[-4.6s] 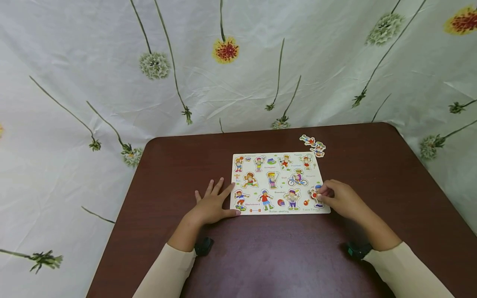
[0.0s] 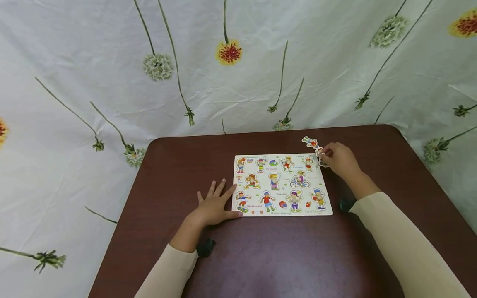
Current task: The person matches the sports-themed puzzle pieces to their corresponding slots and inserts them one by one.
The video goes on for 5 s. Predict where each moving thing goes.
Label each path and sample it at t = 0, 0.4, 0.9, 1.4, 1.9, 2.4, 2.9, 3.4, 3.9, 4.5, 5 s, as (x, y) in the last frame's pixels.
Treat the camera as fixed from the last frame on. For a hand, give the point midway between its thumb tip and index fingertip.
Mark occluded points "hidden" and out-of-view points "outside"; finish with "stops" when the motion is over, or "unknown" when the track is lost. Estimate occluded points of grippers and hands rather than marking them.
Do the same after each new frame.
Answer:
skateboarder puzzle piece: (322, 157) (311, 161) (291, 171) (267, 182) (246, 193) (242, 200) stops
right hand: (313, 155) (303, 160) (283, 169) (259, 181) (239, 192) (233, 198) (232, 199) (232, 199) (232, 195) (244, 173) (263, 158)

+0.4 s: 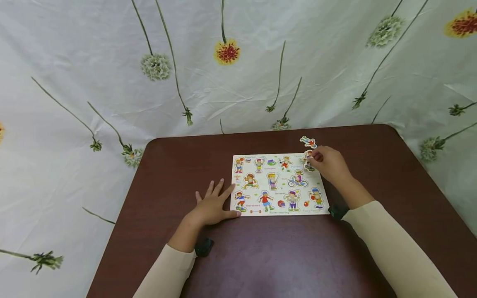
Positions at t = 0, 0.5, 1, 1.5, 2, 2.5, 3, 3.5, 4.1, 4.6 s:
skateboarder puzzle piece: (309, 161) (289, 171) (266, 182) (245, 193) (241, 199) stops
right hand: (301, 159) (281, 169) (257, 181) (237, 191) (231, 197) (230, 198) (230, 198) (231, 195) (242, 173) (261, 157)

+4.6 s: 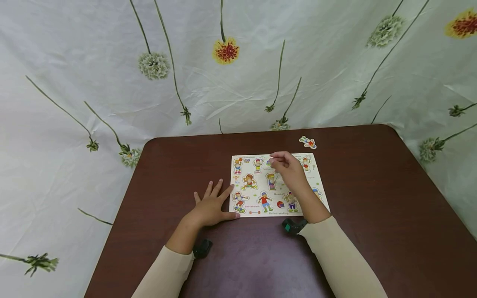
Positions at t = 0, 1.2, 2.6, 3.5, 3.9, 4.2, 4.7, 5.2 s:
roller skater puzzle piece: (308, 142) (308, 142) (307, 140) (290, 146) (282, 166) (273, 185) (266, 206) (266, 208)
right hand: (261, 158) (303, 133) (299, 141) (282, 148) (273, 169) (265, 185) (259, 206) (257, 208)

